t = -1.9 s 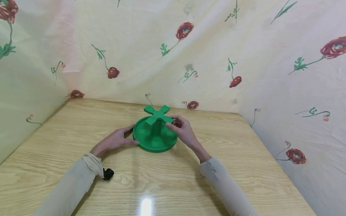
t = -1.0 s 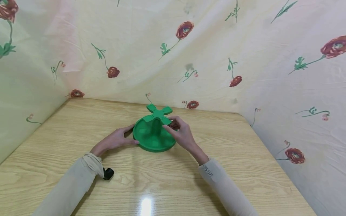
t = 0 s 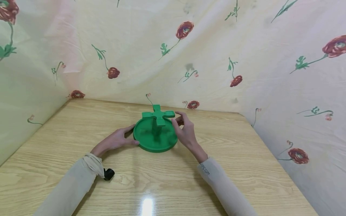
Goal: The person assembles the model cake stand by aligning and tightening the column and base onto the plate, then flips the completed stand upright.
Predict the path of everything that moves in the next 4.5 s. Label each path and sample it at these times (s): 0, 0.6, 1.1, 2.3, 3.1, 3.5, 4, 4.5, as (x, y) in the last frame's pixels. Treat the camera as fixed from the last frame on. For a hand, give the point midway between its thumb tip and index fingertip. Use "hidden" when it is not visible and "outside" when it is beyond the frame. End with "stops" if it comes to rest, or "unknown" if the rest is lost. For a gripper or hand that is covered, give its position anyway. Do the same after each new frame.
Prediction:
right hand: (178, 116) (179, 116) (178, 118) (178, 121) (176, 124) (180, 116) (180, 116) (177, 115)

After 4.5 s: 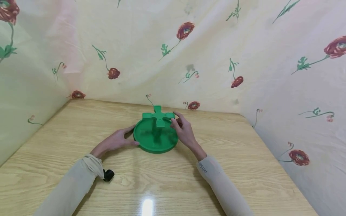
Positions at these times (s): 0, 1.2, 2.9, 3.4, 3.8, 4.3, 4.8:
right hand: (178, 115) (175, 126) (177, 124) (173, 127) (178, 120) (178, 115) (178, 119)

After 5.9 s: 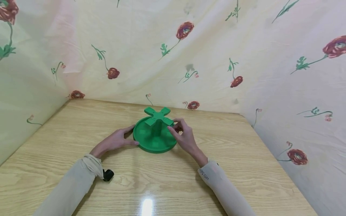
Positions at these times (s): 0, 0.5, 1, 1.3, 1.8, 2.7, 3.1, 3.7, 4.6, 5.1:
green cross-shaped cake stand base: (158, 116) (158, 116) (158, 116) (158, 116) (158, 116) (158, 116) (159, 112) (162, 100) hidden hidden
round green cake stand plate: hidden hidden hidden hidden (156, 135) (156, 135) (156, 133) (161, 122) (167, 121) (166, 124)
right hand: (176, 125) (176, 125) (176, 125) (182, 124) (183, 136) (179, 137) (178, 135) (188, 121) (195, 118) (196, 124)

